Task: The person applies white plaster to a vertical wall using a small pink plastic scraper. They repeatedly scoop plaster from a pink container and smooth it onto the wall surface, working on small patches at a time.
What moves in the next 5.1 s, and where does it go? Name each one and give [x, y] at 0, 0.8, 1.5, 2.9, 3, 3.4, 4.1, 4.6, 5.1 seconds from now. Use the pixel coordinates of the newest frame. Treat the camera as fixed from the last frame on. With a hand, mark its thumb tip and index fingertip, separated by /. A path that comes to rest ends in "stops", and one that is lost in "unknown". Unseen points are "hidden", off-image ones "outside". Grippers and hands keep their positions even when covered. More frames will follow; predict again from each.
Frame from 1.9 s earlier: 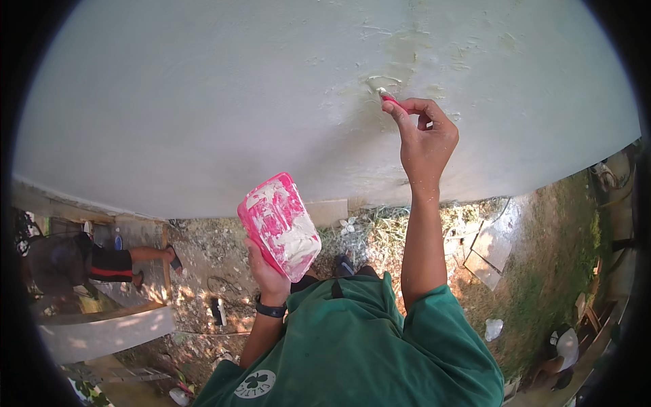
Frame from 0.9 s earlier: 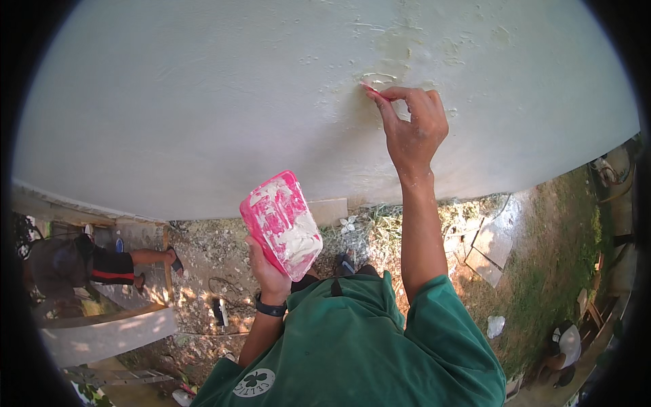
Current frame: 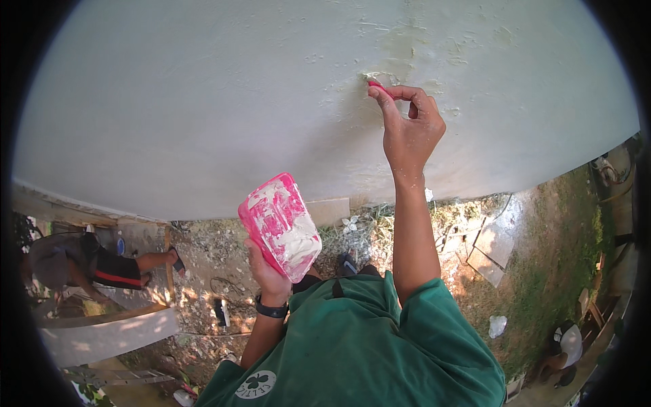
pink plastic plaster container: [280, 227] [280, 226] [264, 229] [257, 237] [257, 237] [257, 238] [263, 231] stops
small pink plastic scraper: [375, 84] [384, 97] [402, 132] [387, 128] [399, 135] [410, 122] [340, 214] [388, 159] [444, 127]
left hand: [243, 242]/[263, 220] [242, 241]/[261, 219] [220, 238]/[247, 217] [210, 237]/[242, 222] [210, 237]/[241, 222] [211, 236]/[241, 221] [218, 229]/[249, 212] [226, 225]/[256, 210] [227, 212]/[258, 211]
right hand: [376, 90]/[388, 93] [387, 98]/[392, 105] [405, 134]/[404, 144] [386, 133]/[397, 141] [395, 142]/[406, 149] [410, 135]/[424, 141] [341, 219]/[349, 217] [396, 165]/[399, 161] [443, 137]/[452, 132]

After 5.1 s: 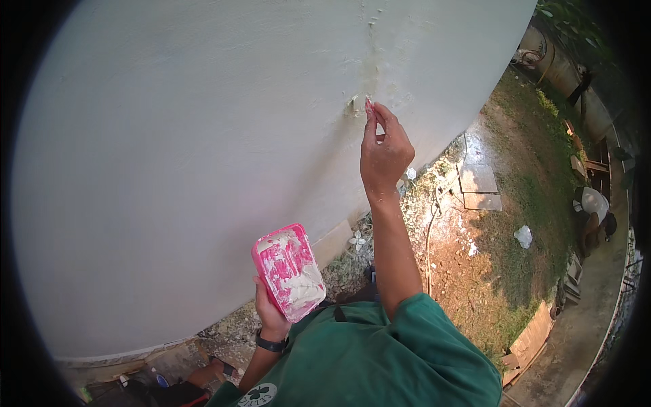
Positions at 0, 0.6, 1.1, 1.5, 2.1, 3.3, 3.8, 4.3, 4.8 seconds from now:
pink plastic plaster container: [289, 273] [304, 275] [314, 274] [315, 276] [314, 277] [306, 276] [300, 279] [346, 282] [330, 301]
small pink plastic scraper: [369, 106] [420, 97] [424, 107] [423, 96] [425, 89] [420, 75] [414, 118] [404, 204] [375, 142]
left hand: [251, 277]/[275, 262] [262, 272]/[290, 261] [271, 271]/[299, 261] [271, 272]/[299, 262] [271, 271]/[301, 262] [264, 278]/[291, 262] [264, 277]/[290, 264] [328, 275]/[358, 276] [315, 301]/[353, 301]
right hand: [373, 113]/[377, 105] [422, 105]/[424, 98] [426, 114]/[428, 108] [429, 104]/[430, 97] [435, 99]/[432, 91] [424, 86]/[425, 78] [419, 122]/[417, 116] [408, 205]/[404, 202] [383, 145]/[377, 140]

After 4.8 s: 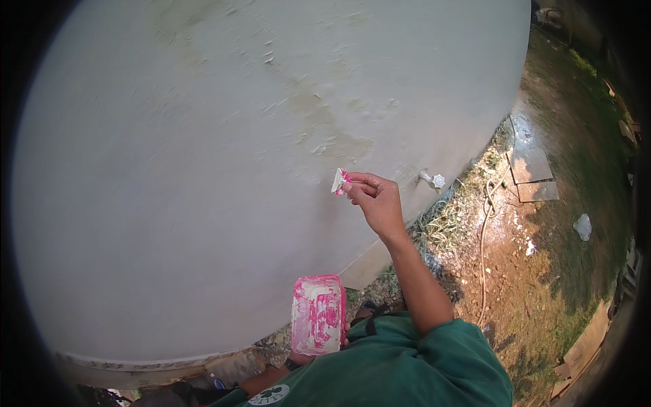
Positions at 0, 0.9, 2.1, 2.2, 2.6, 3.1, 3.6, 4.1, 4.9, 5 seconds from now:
pink plastic plaster container: [318, 314] [300, 310] [305, 309] [304, 309] [305, 308] [301, 306] [304, 307] [306, 309] [316, 291] [317, 290]
small pink plastic scraper: [341, 181] [344, 166] [337, 135] [338, 131] [349, 130] [310, 140] [337, 139] [299, 153] [343, 145] [349, 145]
left hand: [308, 314]/[338, 316] [287, 318]/[306, 306] [289, 317]/[306, 303] [289, 318]/[306, 304] [289, 317]/[305, 303] [286, 317]/[302, 303] [287, 318]/[303, 304] [294, 322]/[310, 309] [290, 301]/[309, 286] [288, 299]/[307, 283]
right hand: [346, 184]/[345, 177] [350, 171]/[350, 161] [346, 146]/[347, 135] [344, 144]/[347, 133] [349, 144]/[355, 134] [314, 152]/[318, 137] [341, 152]/[342, 143] [303, 171]/[298, 161] [349, 147]/[351, 139] [354, 150]/[355, 142]

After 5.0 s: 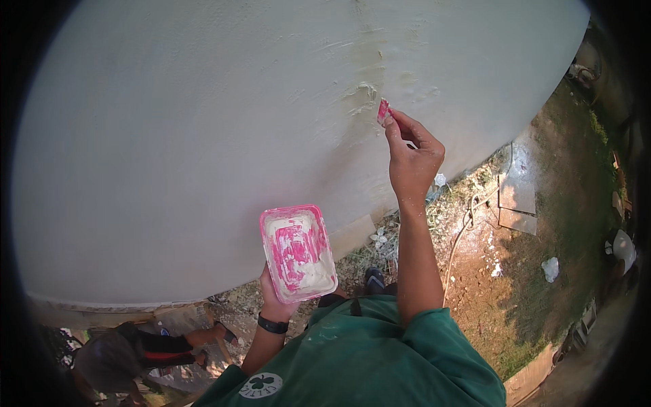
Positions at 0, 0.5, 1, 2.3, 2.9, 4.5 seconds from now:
pink plastic plaster container: [298, 254] [315, 249] [307, 257] [305, 259] [306, 259] [323, 262]
small pink plastic scraper: [384, 113] [403, 137] [382, 105] [383, 105] [386, 99] [347, 252]
left hand: [266, 258]/[289, 245] [279, 249]/[303, 235] [277, 259]/[300, 247] [275, 261]/[298, 250] [276, 262]/[298, 251] [287, 264]/[310, 249]
right hand: [389, 119]/[390, 111] [407, 135]/[407, 125] [388, 106]/[397, 89] [392, 102]/[417, 98] [393, 97]/[424, 91] [347, 277]/[337, 266]

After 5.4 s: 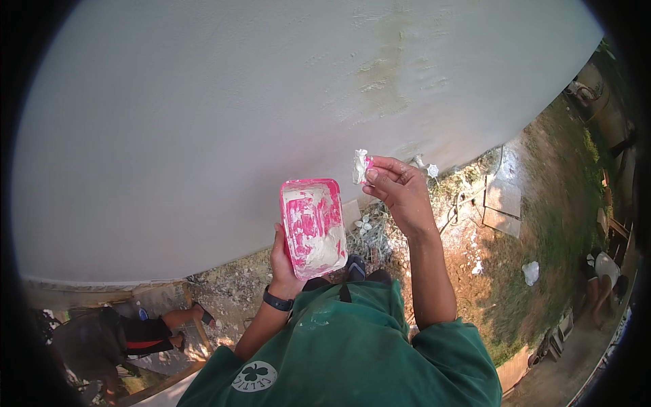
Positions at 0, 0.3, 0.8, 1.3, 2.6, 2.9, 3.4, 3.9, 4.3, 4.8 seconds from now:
pink plastic plaster container: [313, 228] [303, 230] [282, 235] [273, 230] [275, 229] [278, 230] [281, 231] [287, 228] [306, 229] [297, 233]
small pink plastic scraper: [362, 167] [401, 91] [400, 77] [390, 88] [402, 85] [360, 83] [405, 92] [470, 255] [454, 233] [390, 100]
left hand: [274, 224]/[304, 212] [268, 225]/[293, 216] [248, 224]/[273, 219] [241, 217]/[267, 215] [246, 215]/[273, 214] [248, 214]/[275, 214] [252, 216]/[278, 216] [259, 214]/[284, 215] [277, 212]/[303, 213] [264, 219]/[295, 218]
right hand: [369, 172]/[366, 161] [403, 97]/[405, 90] [398, 87]/[403, 77] [386, 102]/[393, 92] [399, 94]/[402, 85] [366, 100]/[368, 89] [405, 99]/[412, 93] [470, 254]/[475, 260] [453, 242]/[454, 239] [395, 106]/[395, 109]

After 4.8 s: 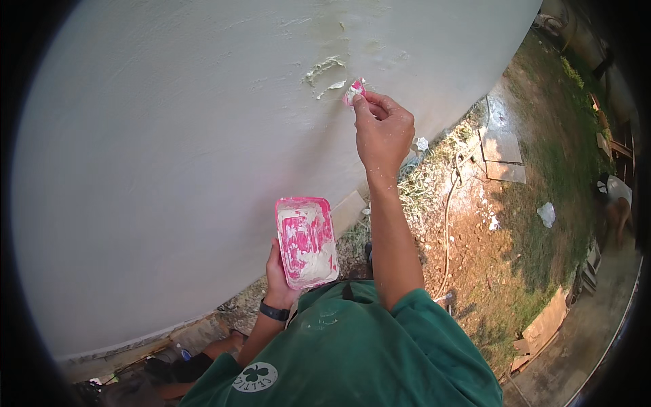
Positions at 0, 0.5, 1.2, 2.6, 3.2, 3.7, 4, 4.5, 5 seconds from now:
pink plastic plaster container: [306, 242] [294, 241] [298, 241] [296, 242] [298, 243] [297, 243] [299, 242] [307, 234] [318, 250]
small pink plastic scraper: [354, 93] [345, 81] [324, 72] [352, 84] [319, 95] [321, 96] [331, 121] [371, 133] [410, 155]
left hand: [271, 238]/[300, 229] [262, 234]/[288, 227] [267, 234]/[294, 229] [266, 234]/[293, 228] [268, 235]/[294, 229] [267, 235]/[293, 229] [268, 235]/[293, 229] [276, 230]/[297, 222] [289, 244]/[311, 238]
right hand: [360, 98]/[362, 99] [348, 81]/[353, 77] [327, 90]/[325, 79] [353, 94]/[355, 82] [315, 114]/[319, 100] [313, 106]/[333, 96] [328, 125]/[341, 121] [370, 138]/[374, 125] [411, 150]/[414, 149]

